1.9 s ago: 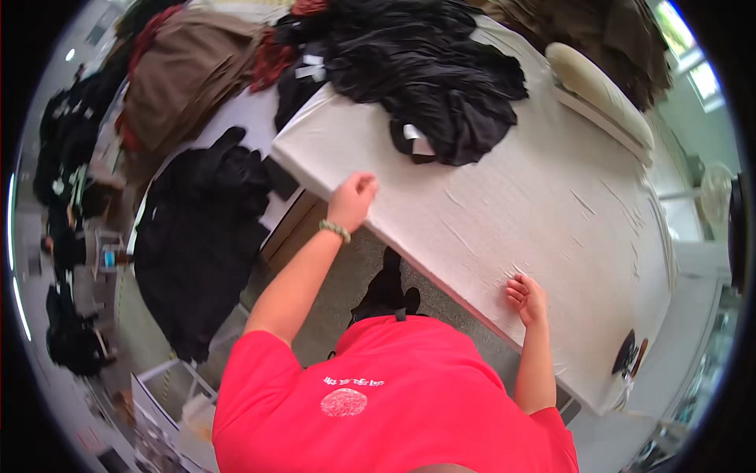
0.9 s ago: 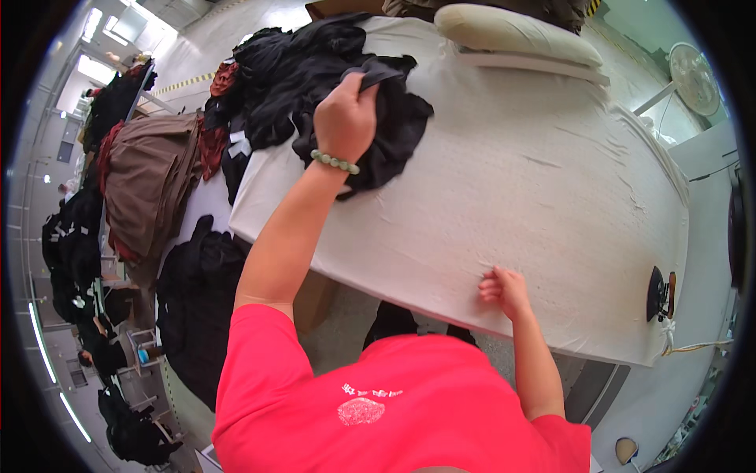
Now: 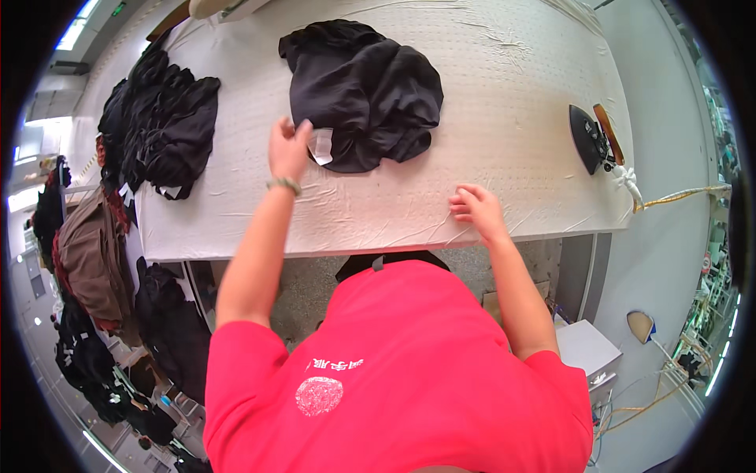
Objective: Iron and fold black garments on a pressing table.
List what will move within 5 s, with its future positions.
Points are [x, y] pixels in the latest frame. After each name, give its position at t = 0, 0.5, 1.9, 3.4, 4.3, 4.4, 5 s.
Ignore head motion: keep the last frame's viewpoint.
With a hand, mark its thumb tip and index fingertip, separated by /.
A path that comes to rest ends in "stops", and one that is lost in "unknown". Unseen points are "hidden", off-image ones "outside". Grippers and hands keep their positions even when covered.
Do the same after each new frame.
black long-sleeved blouse: [366, 95] [342, 86] [391, 75] [377, 137] [403, 139] [401, 143] [438, 147]
left hand: [313, 122]/[288, 116] [221, 100]/[226, 97] [336, 78]/[322, 59] [369, 166]/[360, 170] [380, 129]/[371, 129] [389, 141]/[376, 142] [243, 83]/[264, 82]
right hand: [458, 187]/[454, 182] [423, 109]/[428, 98] [590, 249]/[588, 233] [639, 173]/[633, 167] [580, 157]/[585, 146] [579, 163]/[584, 157] [650, 170]/[640, 161]

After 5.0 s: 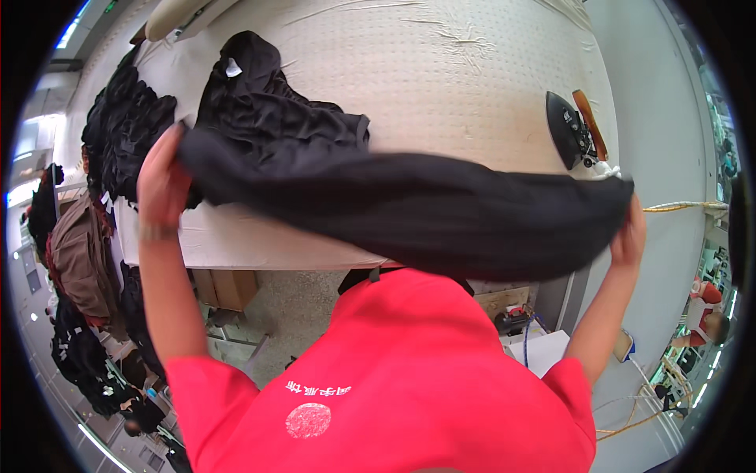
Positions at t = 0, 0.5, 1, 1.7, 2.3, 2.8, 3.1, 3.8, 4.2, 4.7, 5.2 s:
black long-sleeved blouse: [337, 177] [310, 73] [309, 140] [308, 159] [323, 177] [325, 159] [348, 161] [350, 168] [345, 167] [338, 165] [360, 167]
left hand: [164, 126]/[186, 118] [153, 144]/[168, 132] [250, 204]/[252, 215] [226, 210]/[233, 214] [252, 234]/[257, 237] [254, 239]/[243, 239] [285, 177]/[282, 163] [344, 148]/[340, 141] [346, 141]/[338, 139] [428, 171]/[433, 157] [512, 178]/[515, 165]
right hand: [632, 189]/[620, 177] [569, 135]/[572, 125] [518, 178]/[519, 175] [523, 192]/[518, 189] [536, 178]/[529, 165] [534, 188]/[528, 181] [539, 171]/[541, 165] [530, 168]/[534, 165] [533, 158]/[537, 158] [532, 156]/[538, 157] [531, 156]/[531, 152]

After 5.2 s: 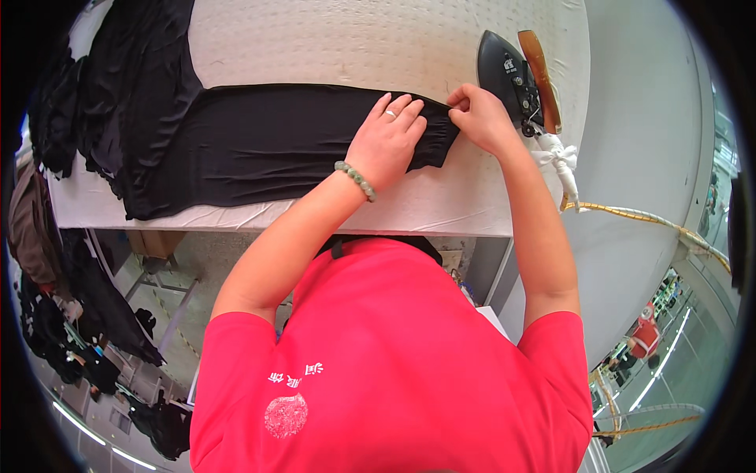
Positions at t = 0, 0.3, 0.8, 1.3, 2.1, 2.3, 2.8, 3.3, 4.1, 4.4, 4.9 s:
black long-sleeved blouse: [195, 124] [197, 127] [202, 127] [206, 126] [201, 143] [180, 139] [210, 132] [225, 119] [237, 110] [214, 106] [230, 118]
steam iron with wooden handle: [515, 80] [515, 80] [515, 80] [515, 80] [387, 76] [412, 82] [362, 72] [320, 60] [493, 32] stops
left hand: [412, 135]/[421, 118] [412, 134]/[424, 115] [416, 134]/[423, 118] [441, 141]/[445, 117] [444, 146]/[447, 125] [264, 88]/[266, 85] [226, 71]/[222, 66] [131, 146]/[124, 145] [124, 177]/[120, 169] [300, 125]/[317, 107] [465, 179]/[480, 142]
right hand: [452, 110]/[455, 105] [451, 108]/[454, 100] [450, 110]/[454, 106] [453, 103]/[460, 94] [413, 66]/[386, 38] [441, 78]/[415, 51] [378, 70]/[366, 41] [330, 47]/[339, 25] [521, 154]/[535, 155] [539, 145]/[532, 135] [518, 156]/[537, 130]

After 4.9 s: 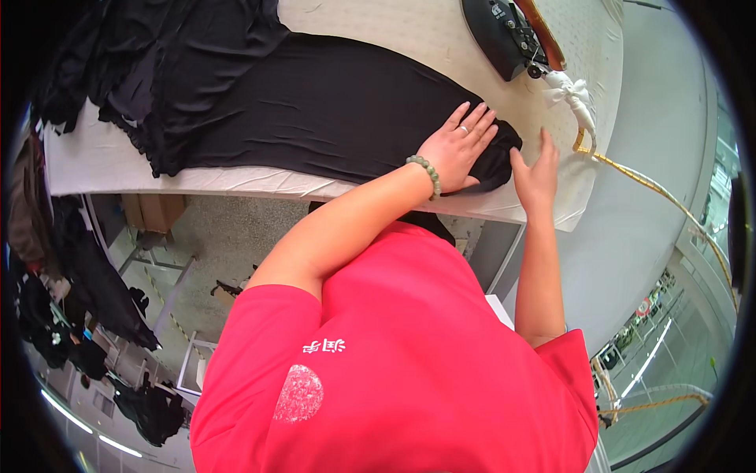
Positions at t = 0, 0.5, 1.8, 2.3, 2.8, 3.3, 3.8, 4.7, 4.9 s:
black long-sleeved blouse: [260, 83] [275, 97] [266, 98] [271, 91] [273, 95] [268, 93] [247, 95] [230, 96] [232, 101]
steam iron with wooden handle: [510, 33] [510, 33] [510, 33] [510, 33] [494, 34] [391, 123] [421, 147] [332, 149] [438, 107]
left hand: [474, 161]/[490, 128] [324, 178]/[319, 177] [386, 120]/[395, 96] [463, 182]/[472, 140] [220, 171]/[202, 155] [175, 152]/[163, 144] [155, 150]/[162, 152] [144, 160]/[149, 153] [140, 160]/[146, 153]
right hand: [524, 143]/[541, 121] [394, 105]/[375, 96] [513, 145]/[532, 134] [511, 165]/[516, 147] [509, 28]/[533, 12] [398, 120]/[421, 105] [424, 159]/[443, 150] [337, 157]/[363, 145] [436, 103]/[459, 108]

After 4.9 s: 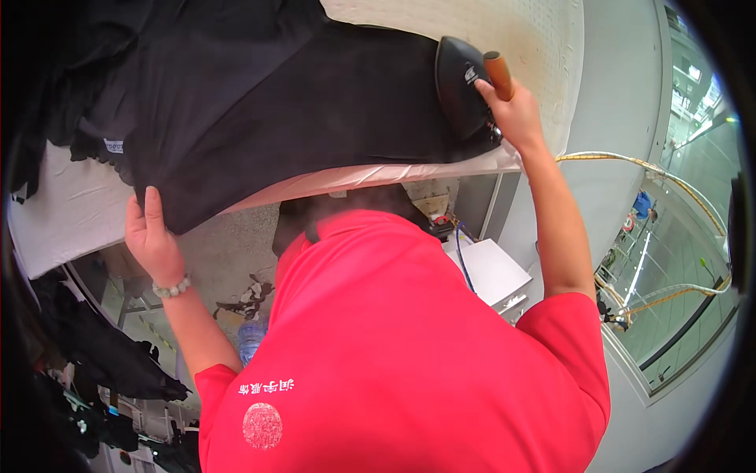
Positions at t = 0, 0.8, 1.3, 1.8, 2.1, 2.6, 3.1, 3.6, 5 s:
black long-sleeved blouse: [266, 95] [240, 57] [217, 58] [239, 98] [235, 91] [245, 96] [232, 88] [238, 210] [255, 20]
steam iron with wooden handle: [471, 86] [219, 149] [229, 134] [420, 69] [242, 179] [439, 114] [528, 52] [533, 62] [404, 8]
left hand: [150, 193]/[154, 182] [161, 186]/[169, 199] [156, 192]/[165, 203] [153, 194]/[161, 197] [152, 193]/[160, 198] [143, 196]/[149, 200] [109, 207]/[111, 199] [131, 365]/[127, 338] outside
right hand: [476, 85]/[490, 87] [225, 167]/[236, 134] [250, 150]/[250, 120] [410, 82]/[438, 42] [276, 196]/[264, 149] [450, 113]/[463, 102] [518, 75]/[529, 56] [510, 150]/[507, 141] [429, 15]/outside

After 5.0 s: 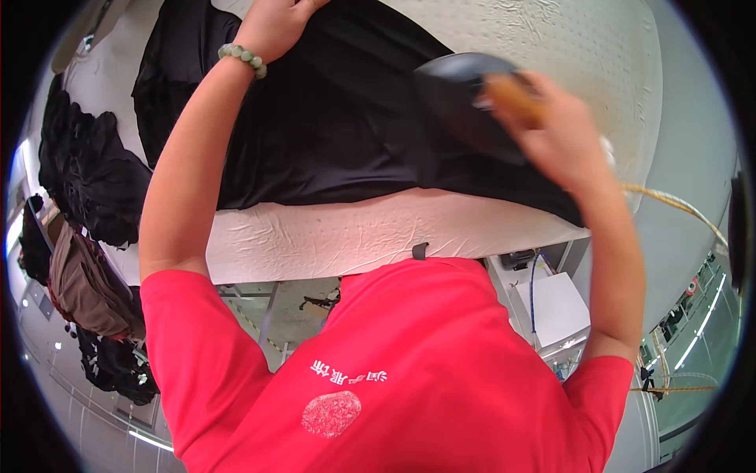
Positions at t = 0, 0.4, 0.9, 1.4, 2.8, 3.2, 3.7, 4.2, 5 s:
black long-sleeved blouse: [331, 118] [339, 112] [382, 94] [354, 94] [350, 158] [381, 159] [367, 150] [367, 150] [349, 124]
steam iron with wooden handle: [484, 104] [428, 181] [352, 180] [558, 189] [612, 126] [612, 126] [605, 116] [501, 208] [605, 129]
left hand: outside [321, 6]/[309, 7] [277, 36]/[281, 34] [203, 4]/outside [148, 130]/[150, 138] [513, 209]/[529, 181] [381, 232]/[366, 226] [394, 224]/[395, 240] [288, 57]/[271, 82]
right hand: [511, 114]/[519, 86] [450, 218]/[455, 179] [408, 222]/[399, 168] [553, 201]/[569, 192] [566, 178]/[565, 172] [592, 194]/[589, 184] [611, 118]/[634, 107] [525, 222]/[527, 200] [616, 117]/[618, 120]

